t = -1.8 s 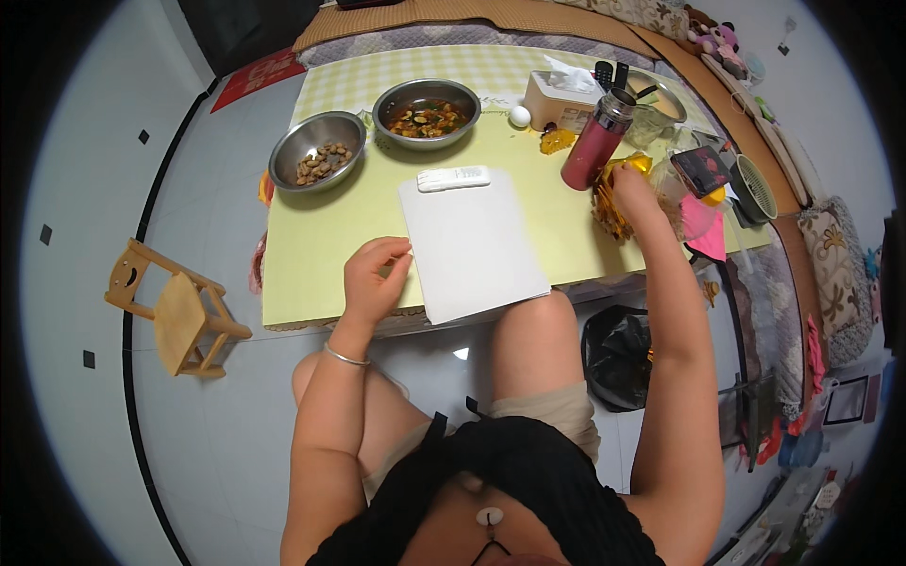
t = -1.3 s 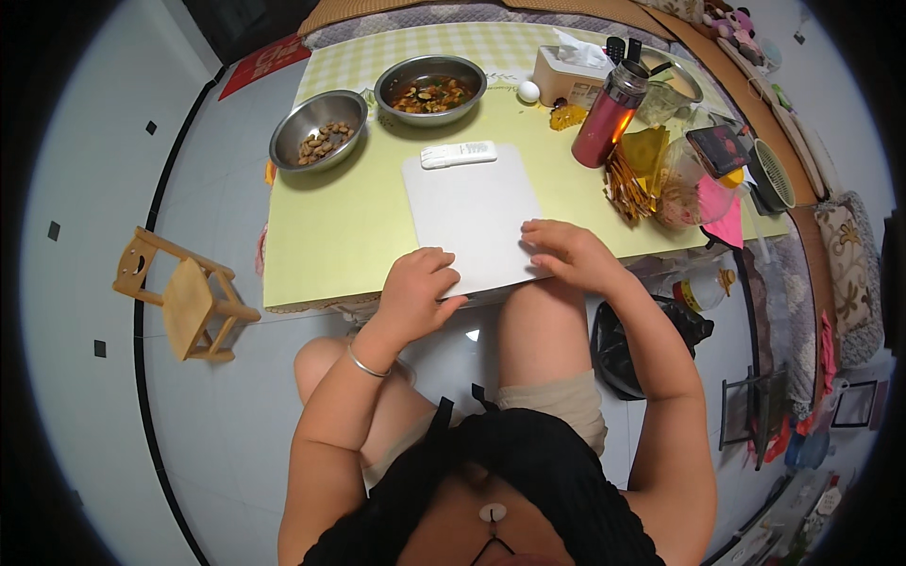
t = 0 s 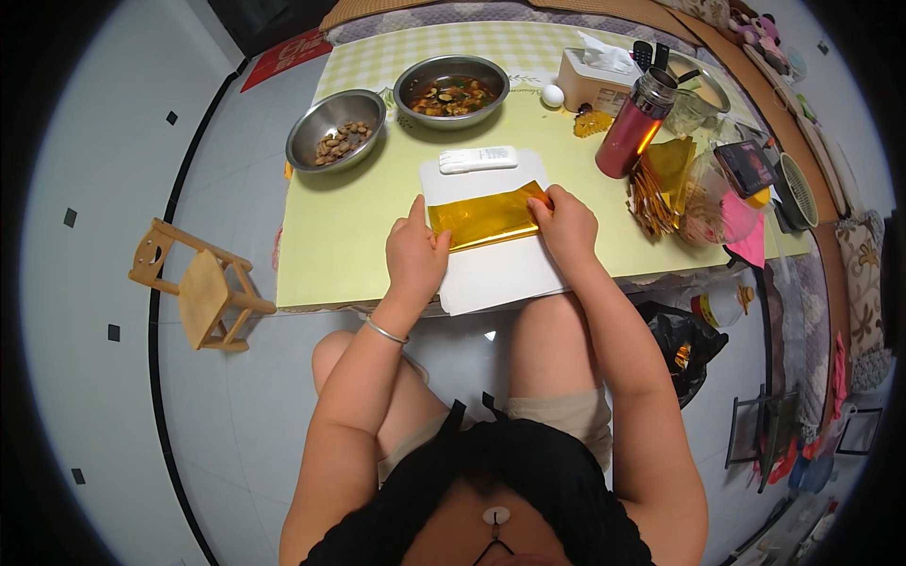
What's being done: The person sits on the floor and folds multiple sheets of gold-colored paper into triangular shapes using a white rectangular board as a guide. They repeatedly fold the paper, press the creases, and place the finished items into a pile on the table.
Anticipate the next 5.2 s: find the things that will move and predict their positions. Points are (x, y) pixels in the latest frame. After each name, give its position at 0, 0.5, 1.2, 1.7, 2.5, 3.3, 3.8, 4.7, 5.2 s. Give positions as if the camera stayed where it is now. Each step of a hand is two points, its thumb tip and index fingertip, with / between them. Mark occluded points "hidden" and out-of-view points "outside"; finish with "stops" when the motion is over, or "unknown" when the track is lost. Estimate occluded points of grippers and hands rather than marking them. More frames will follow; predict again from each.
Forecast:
gold paper sheet with white back: (488, 218) (488, 217) (486, 215) (489, 217) (492, 218) (498, 232) (492, 231) (508, 231) (499, 233)
left hand: (445, 237)/(422, 201) (459, 236)/(470, 206) (498, 288)/(496, 231) (448, 248)/(438, 213) (440, 218)/(437, 222) (446, 241)/(432, 247) (463, 253)/(488, 232) (500, 244)/(490, 241) (491, 258)/(481, 238)
right hand: (532, 202)/(547, 208) (530, 201)/(546, 205) (516, 221)/(528, 182) (544, 220)/(548, 191) (543, 193)/(541, 196) (548, 220)/(553, 226) (503, 266)/(500, 224) (528, 235)/(531, 231) (530, 237)/(528, 225)

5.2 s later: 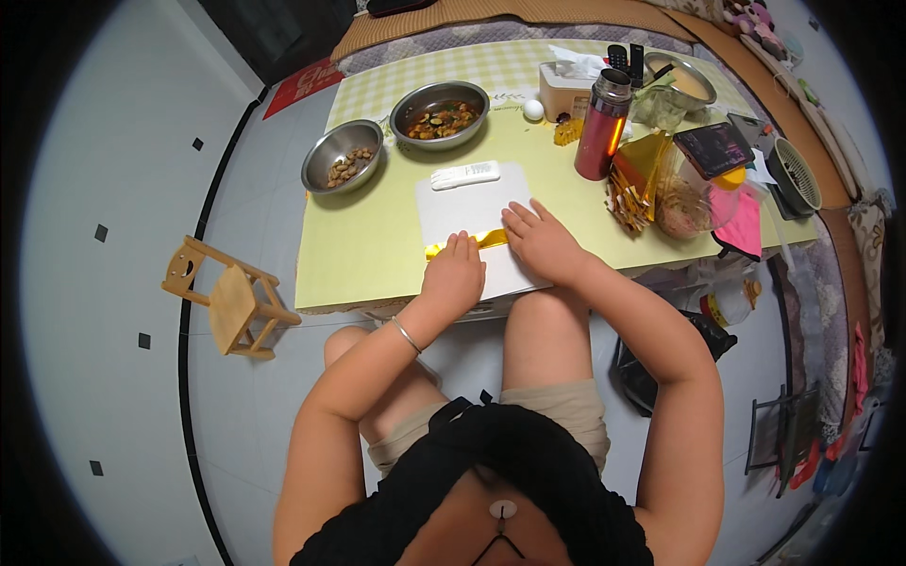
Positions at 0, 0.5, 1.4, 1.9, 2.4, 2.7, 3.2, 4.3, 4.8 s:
gold paper sheet with white back: (486, 239) (491, 235) (488, 192) (514, 184) (485, 241) (475, 246) (472, 250) (470, 235) (470, 234)
left hand: (481, 262)/(471, 244) (480, 250)/(474, 248) (470, 203)/(469, 204) (447, 180)/(464, 176) (483, 291)/(481, 255) (464, 292)/(461, 283) (443, 268)/(437, 266) (489, 285)/(457, 233) (489, 289)/(473, 237)
right hand: (513, 241)/(511, 229) (513, 235)/(515, 235) (531, 219)/(539, 184) (525, 216)/(565, 159) (528, 291)/(523, 283) (507, 280)/(510, 273) (504, 240)/(513, 236) (495, 211)/(506, 210) (497, 211)/(508, 205)

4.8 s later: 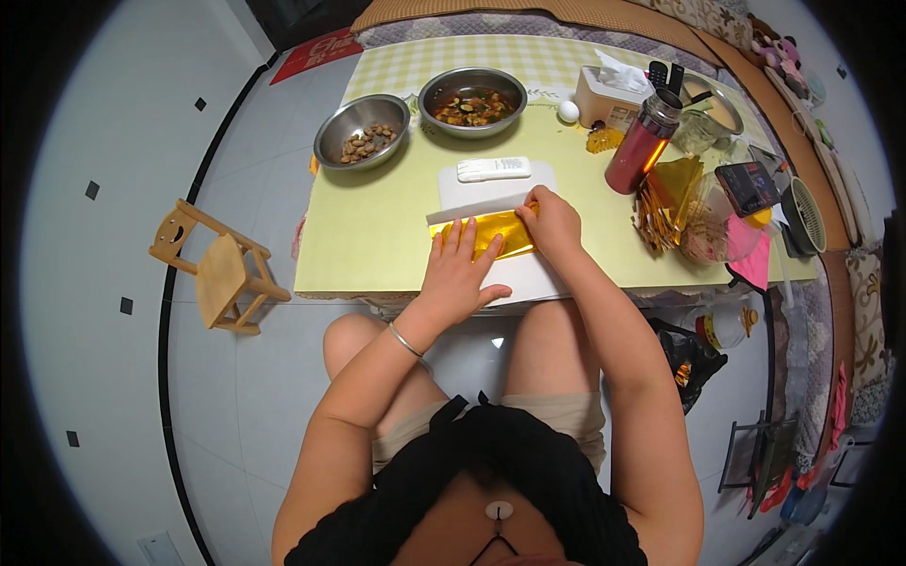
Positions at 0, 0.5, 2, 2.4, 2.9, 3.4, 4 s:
gold paper sheet with white back: (491, 231) (488, 230) (481, 220) (480, 219) (479, 232) (484, 245) (484, 256)
left hand: (506, 291)/(495, 234) (503, 308)/(479, 239) (492, 238)/(485, 248) (495, 238)/(484, 248) (432, 263)/(449, 243) (453, 287)/(465, 269) (437, 307)/(453, 284)
right hand: (521, 210)/(533, 205) (501, 281)/(509, 226) (524, 221)/(534, 214) (497, 270)/(501, 226) (506, 295)/(488, 255) (521, 287)/(503, 268) (528, 290)/(510, 275)

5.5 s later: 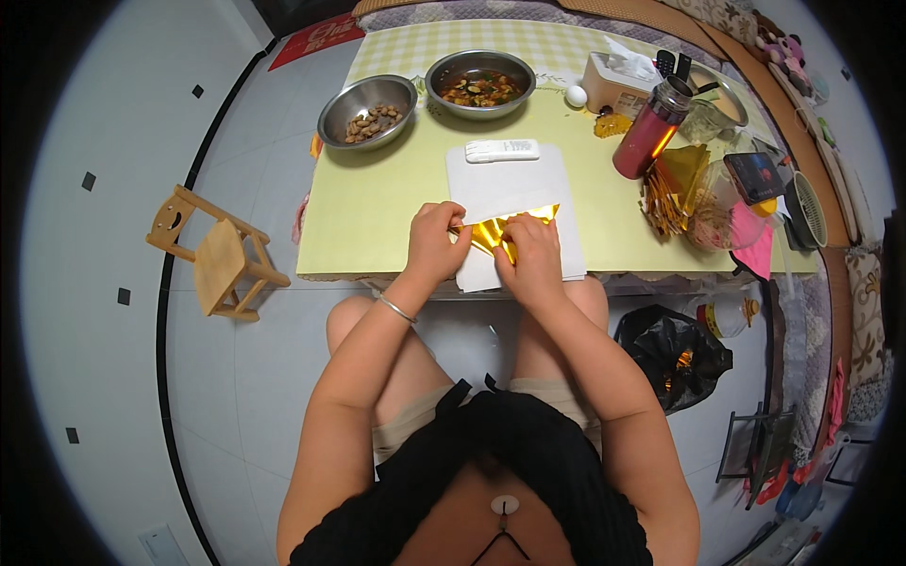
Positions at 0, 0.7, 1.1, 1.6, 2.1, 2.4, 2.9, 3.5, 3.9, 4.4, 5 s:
gold paper sheet with white back: (493, 231) (498, 231) (508, 234) (515, 240) (507, 244) (499, 265) (492, 225) (518, 222) (516, 229) (536, 242) (625, 250)
left hand: (465, 228)/(461, 215) (469, 242)/(464, 237) (478, 221)/(473, 207) (490, 257)/(500, 225) (477, 279)/(478, 235) (456, 268)/(462, 247) (451, 243)/(451, 241) (448, 238)/(449, 234) (450, 245)/(452, 236) (469, 254)/(467, 250) (551, 207)/(560, 199)
right hand: (499, 248)/(505, 239) (499, 251)/(493, 223) (536, 212)/(524, 166) (529, 236)/(521, 202) (537, 265)/(529, 216) (547, 265)/(539, 238) (539, 222)/(535, 202) (576, 224)/(570, 217) (570, 239)/(564, 235) (585, 249)/(580, 252) (663, 272)/(663, 260)

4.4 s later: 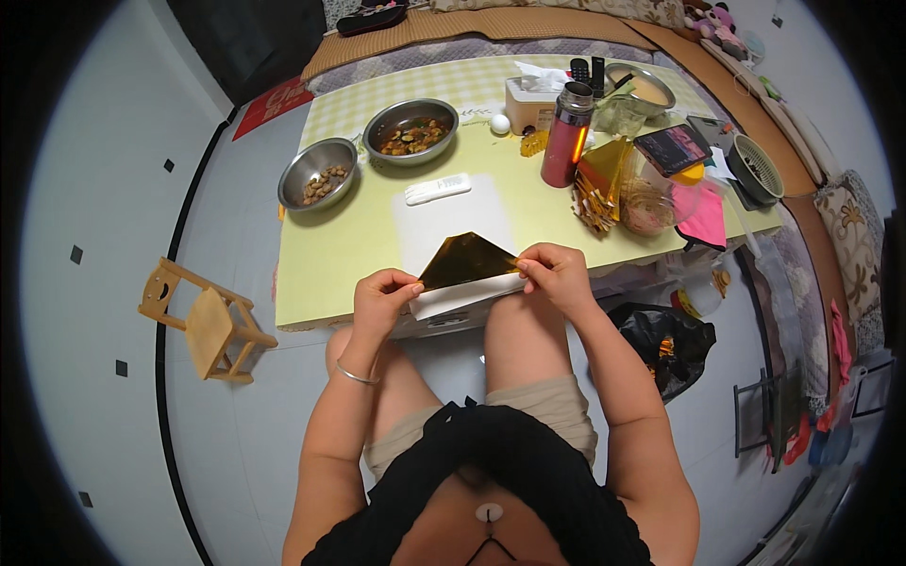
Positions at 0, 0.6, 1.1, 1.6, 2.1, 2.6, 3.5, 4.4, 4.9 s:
gold paper sheet with white back: (467, 262) (539, 250) (551, 243) (562, 232) (602, 170) (604, 162) stops
gold paper sheet with white back: (469, 293) (469, 293) (469, 293) (469, 293) (469, 293) (469, 293) (454, 256) (457, 236) (450, 236)
left hand: (419, 285)/(417, 282) (477, 229)/(482, 220) (494, 231)/(496, 190) (522, 246)/(520, 251) (583, 190)/(582, 196) (594, 182)/(585, 189) (419, 285)/(418, 277) (414, 253)/(406, 260) (412, 247)/(398, 241)
right hand: (521, 260)/(518, 264) (597, 264)/(594, 252) (608, 268)/(606, 253) (634, 247)/(627, 236) (629, 294)/(620, 288) (594, 293)/(585, 288) (497, 291)/(493, 283) (496, 236)/(498, 231) (492, 228)/(508, 232)

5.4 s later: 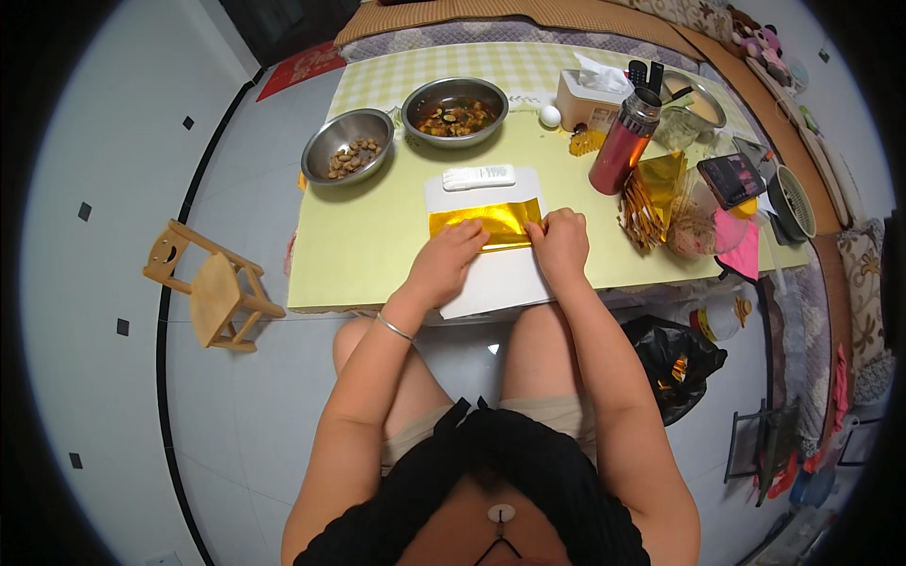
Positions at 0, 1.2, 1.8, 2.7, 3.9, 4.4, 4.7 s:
gold paper sheet with white back: (488, 225) (485, 230) (488, 232) (492, 245) (506, 238) (504, 165) (489, 254)
left hand: (479, 260)/(485, 230) (438, 236)/(428, 221) (434, 228)/(436, 230) (444, 258)/(436, 248) (496, 253)/(490, 251) (466, 160)/(472, 156) (449, 229)/(466, 229)
right hand: (530, 228)/(545, 232) (530, 222)/(538, 204) (539, 210)/(537, 217) (548, 241)/(550, 244) (525, 246)/(527, 243) (540, 207)/(572, 164) (541, 265)/(535, 228)

